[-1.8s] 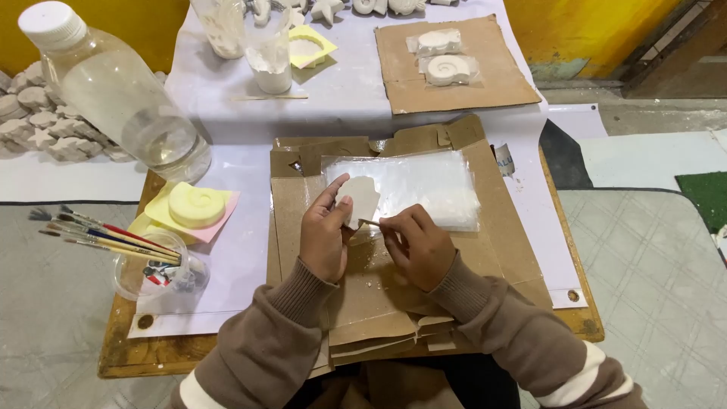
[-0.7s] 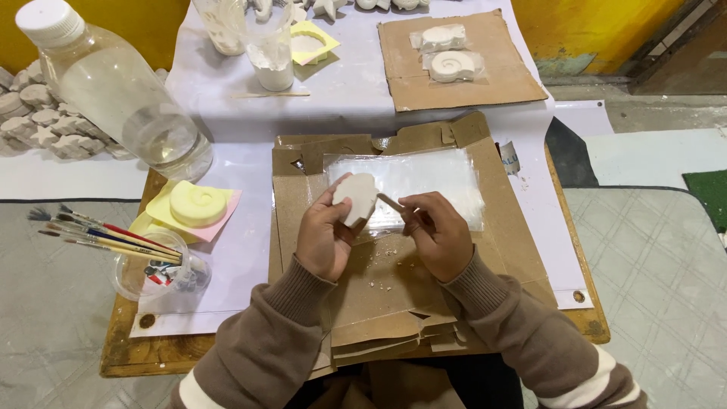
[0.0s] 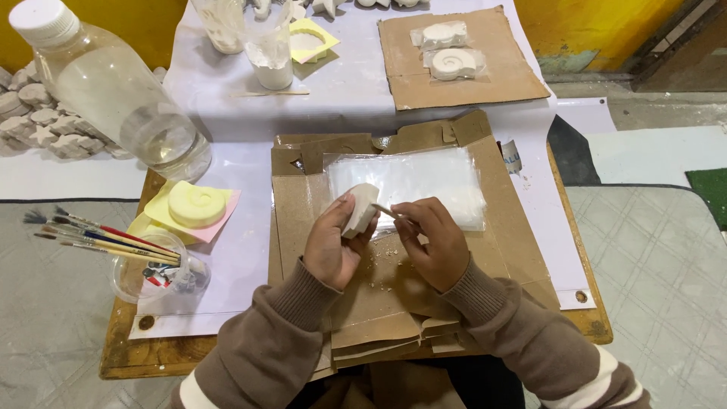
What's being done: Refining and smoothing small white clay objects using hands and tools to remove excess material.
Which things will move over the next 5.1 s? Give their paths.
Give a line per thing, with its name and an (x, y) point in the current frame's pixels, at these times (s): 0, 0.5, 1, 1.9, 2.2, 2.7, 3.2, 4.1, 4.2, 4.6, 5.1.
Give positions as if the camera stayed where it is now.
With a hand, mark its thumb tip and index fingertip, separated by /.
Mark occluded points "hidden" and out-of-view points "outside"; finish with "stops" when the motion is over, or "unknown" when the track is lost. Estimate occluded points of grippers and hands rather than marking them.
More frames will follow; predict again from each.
white clay shell piece: (360, 209) (369, 215) stops
flat wooden scraping stick: (386, 211) (377, 224) (383, 217) (377, 227) (388, 213) (384, 223) (373, 232) (382, 223) (381, 222) (366, 233) (378, 233)
left hand: (349, 201)/(358, 191) (361, 202)/(369, 204) (361, 203)/(370, 203) (361, 203)/(372, 200) (366, 206)/(375, 200) (364, 205)/(374, 200) stops
right hand: (399, 222)/(393, 206) (394, 230)/(384, 222) (399, 223)/(387, 216) (393, 229)/(384, 224) (405, 220)/(396, 212) (402, 227)/(391, 220) (389, 234)/(379, 228) (398, 226)/(387, 219) (398, 228)/(387, 218) (387, 237)/(373, 230) (394, 234)/(379, 227)

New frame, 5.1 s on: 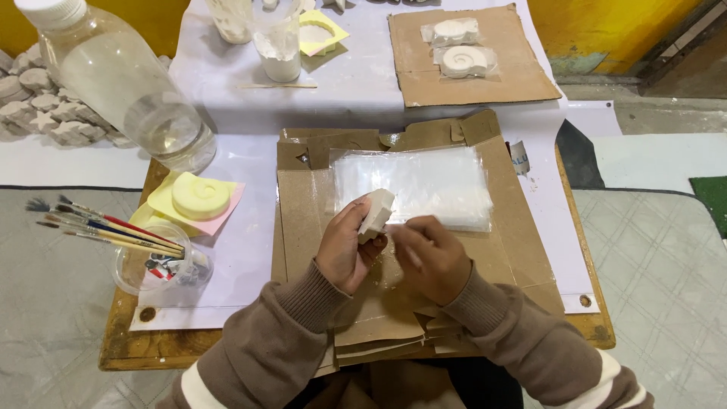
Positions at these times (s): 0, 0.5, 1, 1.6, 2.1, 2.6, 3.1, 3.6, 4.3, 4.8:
white clay shell piece: (376, 214) (375, 213) (367, 207) (372, 212) (375, 213) (372, 216) (372, 217) (372, 217) (372, 217) (385, 230)
flat wooden scraping stick: (384, 232) (392, 214) (401, 200) (389, 216) (385, 216) (384, 220) (391, 213) (389, 217) (384, 224) (404, 227)
left hand: (366, 202)/(377, 197) (366, 204)/(377, 198) (354, 203)/(363, 193) (362, 203)/(368, 193) (364, 205)/(370, 196) (364, 207)/(373, 198) (366, 208)/(376, 197) (365, 210)/(373, 197) (364, 209)/(373, 197) (383, 216)/(392, 210)
right hand: (399, 234)/(385, 227) (411, 221)/(399, 212) (413, 211)/(408, 194) (406, 219)/(401, 213) (402, 218)/(394, 215) (401, 224)/(394, 218) (407, 225)/(403, 213) (404, 223)/(398, 216) (402, 227)/(390, 223) (422, 217)/(414, 222)

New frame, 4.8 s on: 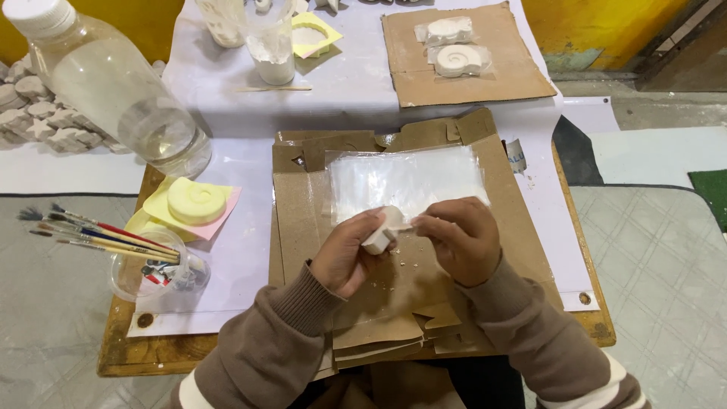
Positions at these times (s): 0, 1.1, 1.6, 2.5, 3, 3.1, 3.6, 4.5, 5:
white clay shell piece: (383, 229) (371, 215) stops
flat wooden scraping stick: (401, 227) (383, 227) (381, 227) (386, 222) (397, 214) (392, 221) (388, 216) (383, 221) (383, 226)
left hand: (381, 216)/(390, 210) (361, 202)/(368, 193) (362, 201)/(368, 193) (364, 201)/(370, 198) (362, 196)/(362, 193) (365, 198)/(366, 200) (366, 197)/(366, 202) (362, 196)/(363, 206) (362, 194)/(363, 210)
right hand: (420, 216)/(411, 221) (398, 230)/(393, 227) (397, 231)/(389, 227) (403, 227)/(389, 215) (414, 224)/(408, 213) (408, 224)/(400, 217) (406, 222)/(397, 216) (404, 227)/(391, 219) (400, 229)/(388, 221)

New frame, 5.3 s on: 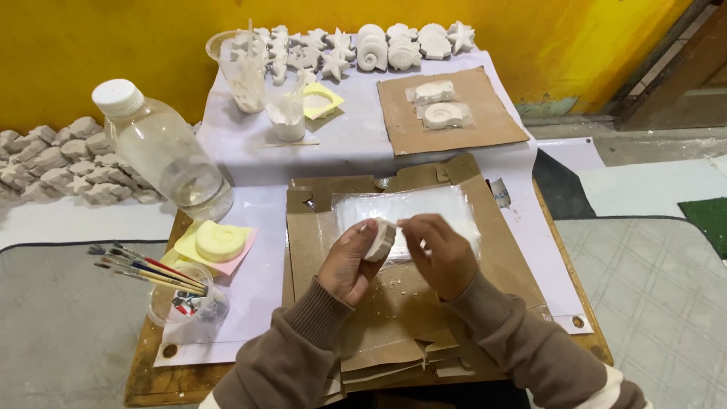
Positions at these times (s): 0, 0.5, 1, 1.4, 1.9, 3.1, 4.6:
white clay shell piece: (379, 240) (377, 249) (382, 262) (382, 261) (381, 261) (380, 261) (374, 258)
flat wooden scraping stick: (395, 225) (413, 228) (393, 247) (394, 253) (391, 255) (390, 256) (375, 264)
left hand: (371, 219)/(373, 225) (371, 236)/(371, 236) (383, 241)/(384, 239) (380, 241)/(382, 240) (380, 243)/(382, 239) (378, 243)/(380, 240) (369, 237)/(372, 239)
right hand: (405, 229)/(401, 224) (422, 237)/(421, 229) (408, 256)/(404, 244) (405, 261)/(401, 249) (402, 263)/(399, 250) (402, 264)/(395, 251) (392, 273)/(383, 260)

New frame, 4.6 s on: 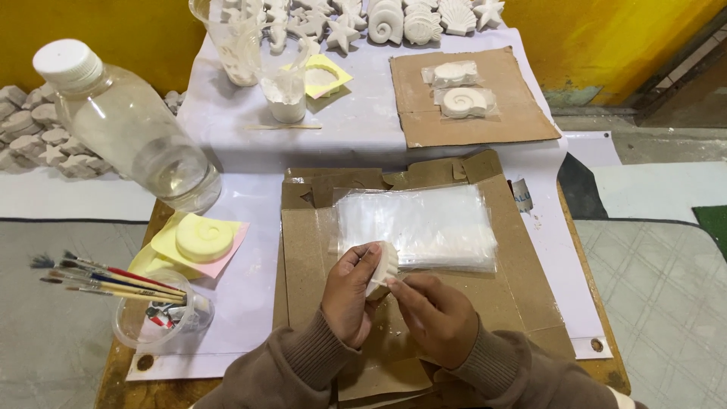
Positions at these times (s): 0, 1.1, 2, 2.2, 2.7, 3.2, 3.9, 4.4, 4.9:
left hand: (377, 246)/(380, 246) (368, 250)/(371, 247) (374, 251)/(369, 241) (373, 250)/(369, 242) (373, 249)/(367, 246) (373, 250)/(364, 247) (371, 248)/(363, 247) (370, 248)/(366, 247) (370, 248)/(361, 241)
right hand: (402, 292)/(394, 279) (400, 294)/(392, 280) (401, 286)/(400, 269) (406, 283)/(402, 267) (406, 284)/(401, 269) (404, 285)/(401, 269) (396, 294)/(390, 280) stops

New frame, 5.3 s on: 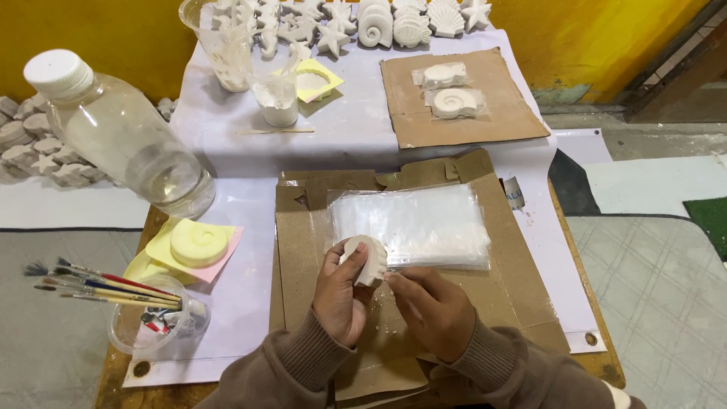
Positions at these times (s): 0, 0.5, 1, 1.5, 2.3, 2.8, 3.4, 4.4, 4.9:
flat wooden scraping stick: (382, 277) (382, 278) (385, 274) (386, 270) (389, 271) (393, 265) (389, 273) (391, 273) (391, 262)
right hand: (394, 289)/(392, 276) (393, 288)/(390, 275) (395, 288)/(391, 273) (400, 282)/(395, 269) (407, 282)/(402, 269) (408, 277)/(403, 264) (401, 281)/(397, 270) (400, 283)/(397, 271) (403, 274)/(400, 260)

